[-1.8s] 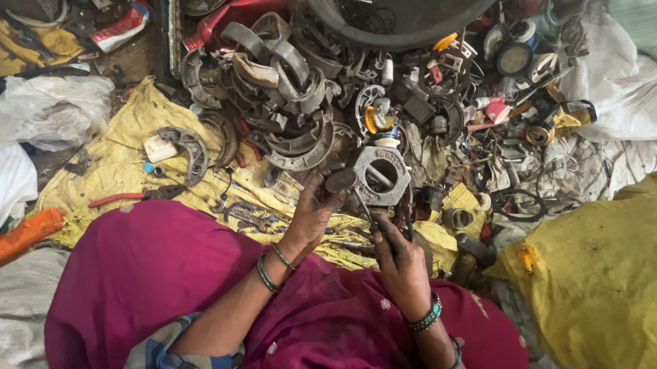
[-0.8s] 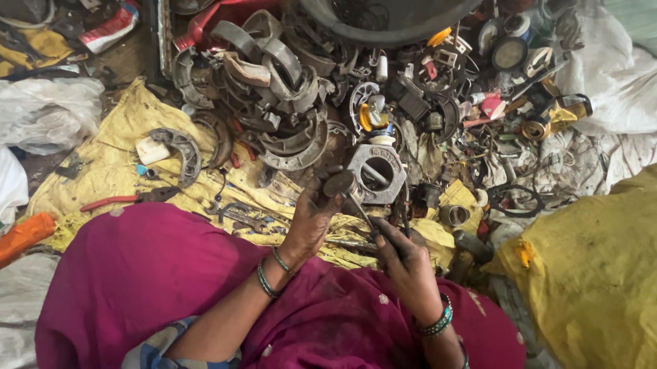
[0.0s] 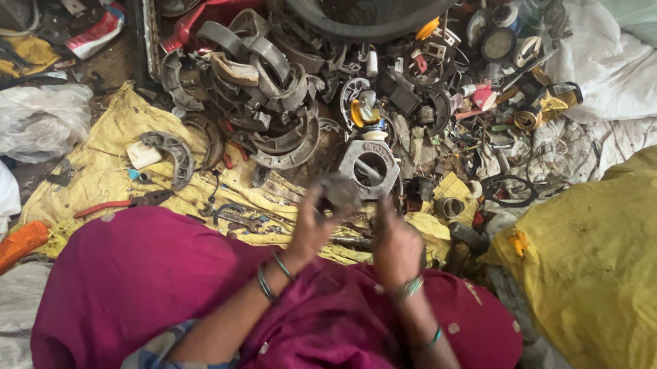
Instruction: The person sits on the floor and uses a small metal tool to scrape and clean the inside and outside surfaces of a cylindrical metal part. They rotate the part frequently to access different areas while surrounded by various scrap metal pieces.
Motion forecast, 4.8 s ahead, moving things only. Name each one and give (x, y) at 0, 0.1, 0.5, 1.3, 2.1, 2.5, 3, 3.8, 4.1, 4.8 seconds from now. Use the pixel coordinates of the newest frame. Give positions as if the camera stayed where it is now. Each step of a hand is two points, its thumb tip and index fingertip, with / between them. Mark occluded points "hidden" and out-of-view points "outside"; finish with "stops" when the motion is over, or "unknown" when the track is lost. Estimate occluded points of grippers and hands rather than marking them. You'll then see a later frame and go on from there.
cylindrical metal piston: (340, 195) (355, 204) (338, 186) (333, 183) (342, 185) (336, 180) (349, 193) (340, 186) stops
dark-handled screwdriver: (383, 213) (416, 194) (366, 219) (364, 220) (388, 209) (370, 220) (387, 211) (373, 221) stops
left hand: (357, 209)/(348, 179) (365, 216)/(355, 186) (332, 189)/(332, 170) (344, 199)/(333, 168) (350, 201)/(339, 167) (344, 197)/(331, 162) (363, 215)/(351, 176) (351, 205)/(338, 167) (349, 202)/(336, 167) (350, 200)/(335, 165)
right hand: (383, 216)/(384, 194) (415, 196)/(413, 182) (366, 233)/(367, 216) (361, 237)/(367, 206) (388, 225)/(387, 200) (373, 238)/(372, 210) (388, 228)/(385, 201) (375, 239)/(374, 213) (377, 240)/(374, 215) (369, 235)/(371, 208)

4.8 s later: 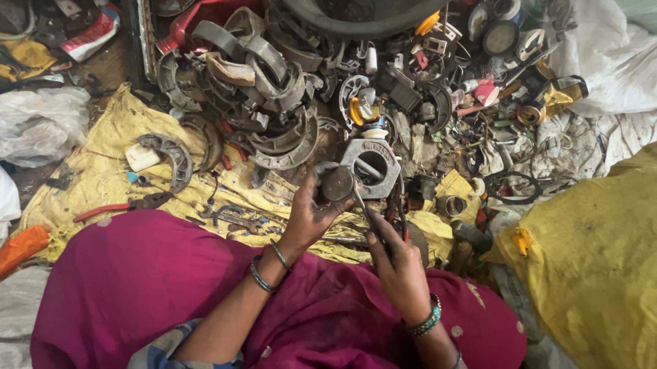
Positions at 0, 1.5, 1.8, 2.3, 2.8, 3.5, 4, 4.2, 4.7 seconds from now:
cylindrical metal piston: (338, 184) (343, 189) (345, 191) (361, 201) (370, 217) (402, 204) (421, 199) (417, 200) (384, 211)
dark-handled screwdriver: (372, 222) (384, 221) (384, 222) (411, 201) (388, 207) (430, 197) (437, 207) (429, 215) (401, 214)
left hand: (352, 201)/(337, 166) (353, 211)/(342, 172) (353, 212)/(343, 173) (371, 226)/(362, 183) (372, 224)/(378, 198) (340, 187)/(340, 185) (352, 208)/(355, 211) (373, 114)/(338, 49) (390, 235)/(383, 189)
right hand: (370, 237)/(373, 210) (389, 236)/(386, 217) (388, 236)/(386, 215) (411, 209)/(404, 202) (377, 221)/(382, 205) (416, 213)/(420, 193) (443, 203)/(437, 201) (435, 202)/(429, 200) (406, 207)/(401, 208)

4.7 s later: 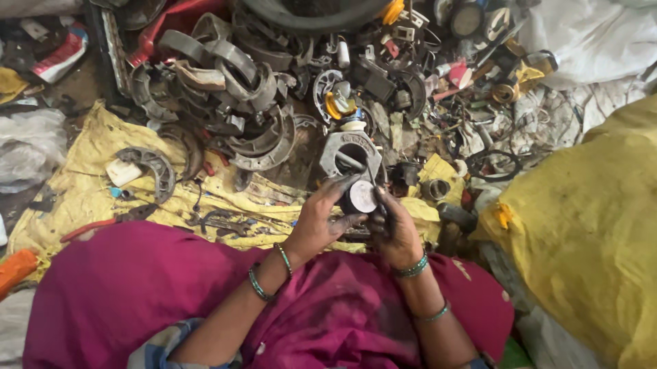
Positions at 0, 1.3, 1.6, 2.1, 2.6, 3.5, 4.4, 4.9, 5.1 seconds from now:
cylindrical metal piston: (360, 198) (359, 192) (358, 196) (360, 202) (336, 191) (297, 183) (309, 191) stops
dark-handled screwdriver: (379, 200) (378, 195) (368, 209) (368, 204) (360, 212) (333, 222) (351, 215) (341, 225) (343, 226)
left hand: (365, 220)/(355, 176) (339, 194)/(343, 178) (341, 198)/(347, 186) (340, 195)/(346, 187) (333, 188)/(335, 167) (271, 159)/(291, 154) (290, 160)/(300, 150) (281, 154)/(290, 155) (286, 156)/(289, 152)
right hand: (383, 192)/(379, 194) (370, 203)/(369, 190) (380, 204)/(363, 201) (382, 208)/(367, 195) (375, 201)/(359, 209) (335, 238)/(336, 218) (359, 230)/(357, 211) (349, 242)/(345, 221) (349, 241)/(345, 221)

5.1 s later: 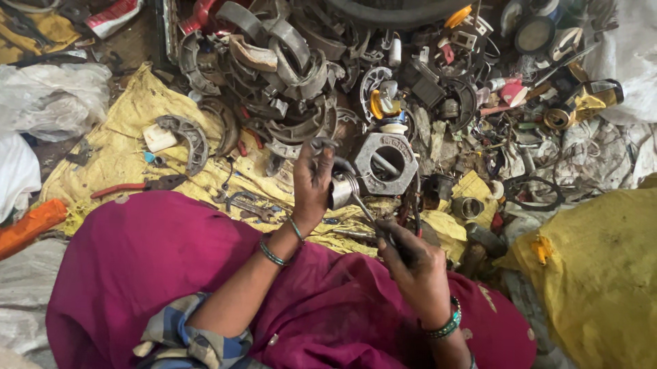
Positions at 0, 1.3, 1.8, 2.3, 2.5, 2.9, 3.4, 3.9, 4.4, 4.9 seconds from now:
cylindrical metal piston: (343, 190) (342, 185) (341, 180) (378, 201) (405, 194) (397, 201) (389, 202) (388, 202) (402, 200) (409, 189)
dark-handled screwdriver: (378, 228) (374, 226) (390, 208) (397, 203) (410, 215) (411, 205) (402, 203) (399, 206) (405, 215) (409, 219)
left hand: (330, 149)/(332, 144) (330, 143)/(335, 166) (318, 150)/(334, 153) (357, 165)/(374, 169) (396, 211)/(399, 164) (385, 224)/(406, 187) (382, 227)/(392, 183) (376, 219)/(387, 188) (383, 212)/(389, 203) (385, 233)/(404, 217)
right hand: (383, 244)/(381, 223) (380, 246)/(380, 224) (393, 222)/(392, 206) (381, 220)/(387, 197) (414, 210)/(406, 191) (405, 217)/(400, 197) (392, 214)/(396, 199) (390, 211)/(394, 202) (404, 204)/(402, 204) (420, 207)/(415, 213)

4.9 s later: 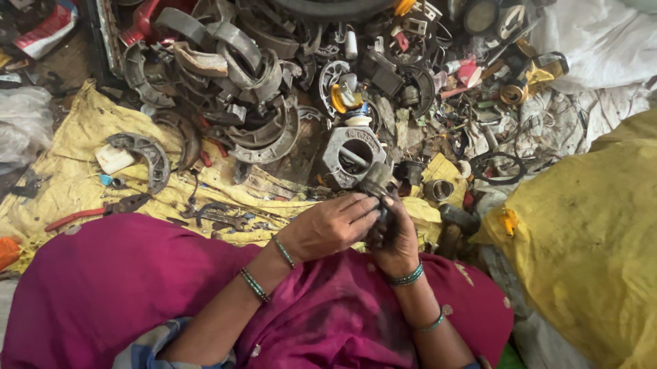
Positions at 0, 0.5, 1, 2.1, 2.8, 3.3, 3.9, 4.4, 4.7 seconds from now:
cylindrical metal piston: (378, 182) (389, 185) (381, 187) (369, 182) (373, 190) (362, 204) (367, 199) (369, 200) (356, 209)
dark-handled screwdriver: (382, 212) (384, 210) (399, 186) (390, 195) (396, 191) (385, 199) (390, 196) (388, 198) (377, 205)
left hand: (358, 229)/(374, 211) (364, 195)/(362, 175) (352, 188)/(351, 180) (350, 188)/(348, 184) (344, 185)/(345, 178) (327, 175)/(327, 166) (332, 191)/(329, 187) (341, 196)/(348, 188) (331, 176)/(330, 169)
right hand: (391, 199)/(387, 205) (401, 198)/(394, 203) (383, 208)/(388, 178) (392, 200)/(381, 173) (364, 209)/(381, 173) (359, 229)/(366, 185) (366, 223)/(372, 178) (381, 205)/(374, 173) (357, 228)/(361, 189)

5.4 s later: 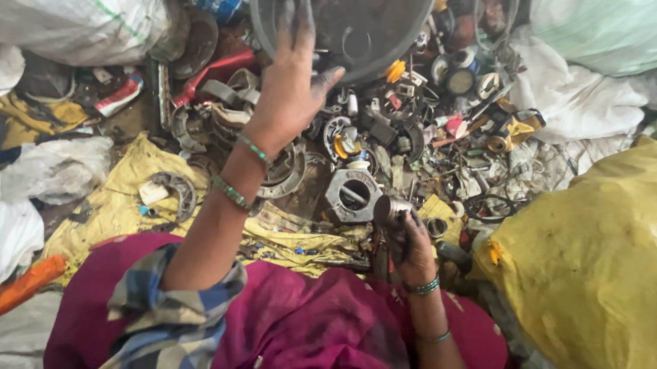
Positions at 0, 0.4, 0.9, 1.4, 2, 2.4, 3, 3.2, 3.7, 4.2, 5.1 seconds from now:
cylindrical metal piston: (391, 211) (385, 200) (371, 203) (372, 209) (372, 209) (369, 211) (368, 208) (367, 209) (364, 209) (356, 209) (360, 200)
dark-handled screwdriver: (404, 220) (398, 213) (390, 211) (390, 215) (386, 218) (381, 218) (380, 220) (379, 219) (380, 220) (379, 219) (388, 221)
left hand: (339, 76)/(307, 12) (379, 229)/(379, 175) (368, 224)/(366, 183) (368, 234)/(371, 183) (368, 236)/(366, 185) (368, 235)/(362, 189) (365, 229)/(365, 185) (366, 230)/(360, 184) (364, 230)/(358, 188) (362, 225)/(353, 194) (364, 221)/(355, 184)
right hand: (408, 216)/(402, 210) (409, 202)/(393, 198) (393, 218)/(385, 195) (397, 206)/(384, 205) (400, 204)/(379, 210) (395, 198)/(370, 208) (395, 200)/(373, 208) (392, 198)/(371, 208) (390, 200)/(370, 212) (385, 203)/(371, 213) (399, 203)/(382, 205)

